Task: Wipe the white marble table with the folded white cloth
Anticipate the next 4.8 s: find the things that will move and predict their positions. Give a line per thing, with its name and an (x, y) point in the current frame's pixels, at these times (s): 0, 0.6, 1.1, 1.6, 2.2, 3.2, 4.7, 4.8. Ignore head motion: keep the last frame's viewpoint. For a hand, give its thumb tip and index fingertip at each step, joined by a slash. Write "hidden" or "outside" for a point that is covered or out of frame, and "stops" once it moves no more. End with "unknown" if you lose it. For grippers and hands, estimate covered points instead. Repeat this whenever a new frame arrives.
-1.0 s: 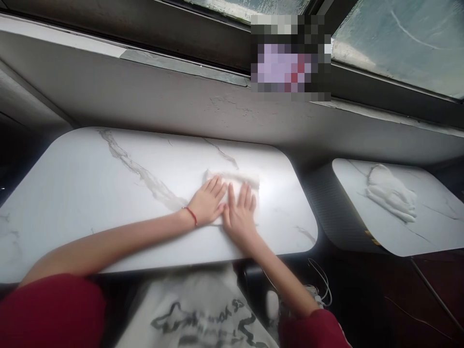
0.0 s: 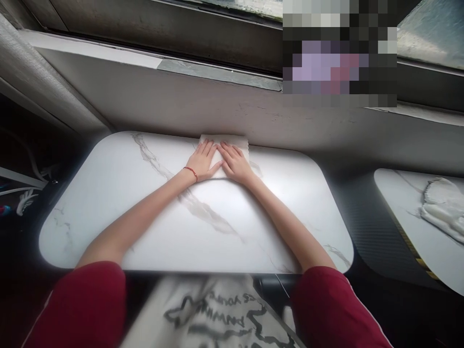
folded white cloth: (224, 157) (223, 162) (211, 226) (180, 206) (178, 155) (154, 186) (135, 150) (135, 150)
left hand: (220, 162)/(216, 145) (219, 170)/(215, 152) (200, 230)/(200, 205) (169, 211)/(169, 189) (168, 160)/(167, 145) (142, 192)/(142, 174) (126, 151)/(128, 138) (127, 151)/(129, 138)
right hand: (222, 160)/(217, 146) (222, 168)/(218, 152) (201, 234)/(200, 208) (171, 218)/(167, 192) (168, 164)/(166, 145) (144, 195)/(143, 174) (125, 159)/(127, 141) (127, 158)/(129, 141)

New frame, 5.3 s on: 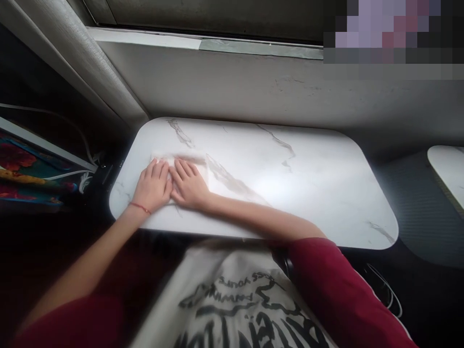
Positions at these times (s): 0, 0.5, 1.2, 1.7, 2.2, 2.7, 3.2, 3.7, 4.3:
folded white cloth: (179, 180) (187, 195) (220, 138) (222, 131) (232, 162) (256, 205) (265, 188) (274, 145) (272, 137)
left hand: (170, 180)/(171, 164) (179, 195)/(177, 177) (215, 139)/(209, 127) (217, 131)/(211, 121) (227, 164)/(221, 149) (248, 209)/(247, 184) (266, 192)/(263, 166) (281, 141)/(274, 129) (281, 131)/(273, 121)
right hand: (170, 189)/(168, 168) (179, 206)/(176, 182) (216, 145)/(212, 130) (219, 135)/(214, 123) (228, 171)/(225, 153) (250, 220)/(244, 192) (262, 197)/(276, 166) (273, 152)/(279, 132) (272, 141)/(279, 123)

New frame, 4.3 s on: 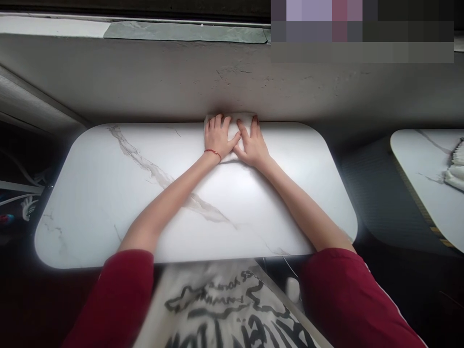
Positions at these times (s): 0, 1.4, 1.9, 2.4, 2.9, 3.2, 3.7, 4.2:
folded white cloth: (231, 138) (301, 192) (306, 159) (301, 142) (302, 151) (312, 194) (297, 189) (265, 139)
left hand: (239, 131)/(231, 120) (311, 203)/(302, 164) (316, 177)/(308, 135) (317, 160)/(305, 120) (314, 170)/(306, 128) (319, 221)/(317, 170) (310, 216)/(304, 168) (279, 155)/(268, 121)
right hand: (231, 143)/(238, 121) (282, 215)/(317, 179) (293, 184)/(320, 144) (295, 167)/(313, 127) (293, 177)/(316, 138) (293, 221)/(331, 183) (283, 217)/(315, 177) (259, 165)/(275, 126)

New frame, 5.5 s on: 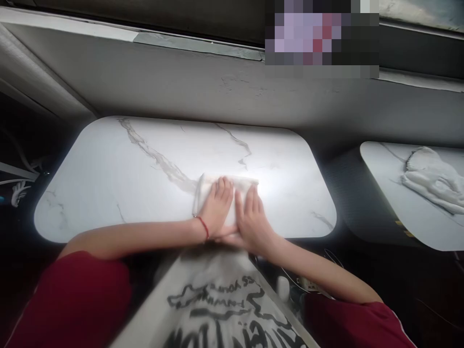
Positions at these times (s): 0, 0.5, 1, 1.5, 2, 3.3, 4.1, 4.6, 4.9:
folded white cloth: (226, 204) (210, 158) (192, 140) (189, 139) (185, 183) (136, 151) (111, 147) (95, 203) (96, 214)
left hand: (236, 223)/(231, 185) (220, 170)/(211, 139) (205, 151)/(192, 123) (200, 149)/(188, 122) (195, 199)/(184, 165) (129, 151)/(132, 136) (106, 148)/(111, 132) (86, 207)/(90, 180) (93, 224)/(91, 194)
right hand: (211, 239)/(235, 190) (201, 181)/(215, 145) (188, 164)/(196, 129) (184, 161)/(193, 128) (174, 216)/(181, 175) (124, 170)/(125, 143) (94, 166)/(104, 139) (84, 229)/(82, 194) (93, 248)/(86, 211)

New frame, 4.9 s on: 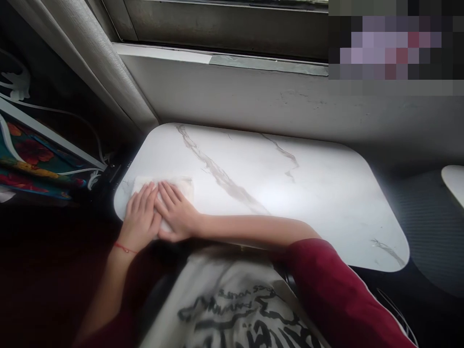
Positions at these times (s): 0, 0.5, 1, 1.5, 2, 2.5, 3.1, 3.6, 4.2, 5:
folded white cloth: (161, 202) (195, 162) (214, 136) (217, 146) (233, 196) (245, 193) (266, 148) (266, 141) (269, 179) (311, 225)
left hand: (158, 210)/(160, 184) (194, 163)/(191, 146) (211, 137)/(208, 125) (215, 146)/(212, 133) (232, 200)/(229, 178) (246, 196)/(242, 173) (269, 150)/(265, 135) (269, 143)/(265, 130) (273, 187)/(268, 165) (317, 237)/(316, 209)
right hand: (156, 231)/(153, 198) (189, 181)/(188, 154) (205, 151)/(206, 131) (210, 162)/(211, 139) (230, 220)/(226, 186) (245, 214)/(238, 182) (263, 163)/(261, 138) (262, 157)/(260, 134) (269, 195)/(265, 165) (320, 230)/(332, 204)

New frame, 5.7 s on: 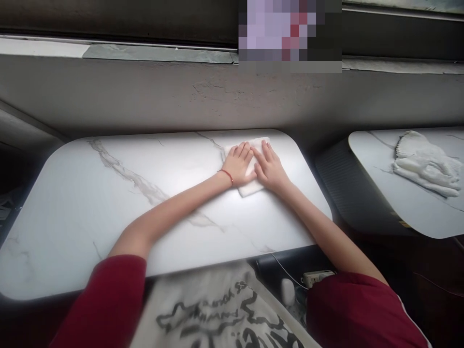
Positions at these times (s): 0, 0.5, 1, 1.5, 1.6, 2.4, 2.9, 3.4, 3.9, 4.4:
folded white cloth: (248, 165) (248, 146) (253, 174) (292, 211) (298, 209) (254, 143) (253, 181) (243, 207) (207, 156) (200, 149)
left hand: (255, 170)/(252, 149) (254, 148)/(251, 131) (260, 179)/(258, 158) (297, 222)/(300, 195) (303, 220)/(305, 194) (259, 146)/(257, 131) (257, 188)/(255, 165) (243, 215)/(248, 189) (209, 163)/(208, 144) (201, 157)/(198, 139)
right hand: (255, 164)/(250, 146) (255, 143)/(253, 130) (263, 174)/(258, 155) (303, 216)/(301, 193) (308, 214)/(306, 191) (261, 140)/(260, 128) (262, 182)/(257, 161) (245, 212)/(250, 184) (211, 161)/(212, 142) (204, 153)/(204, 137)

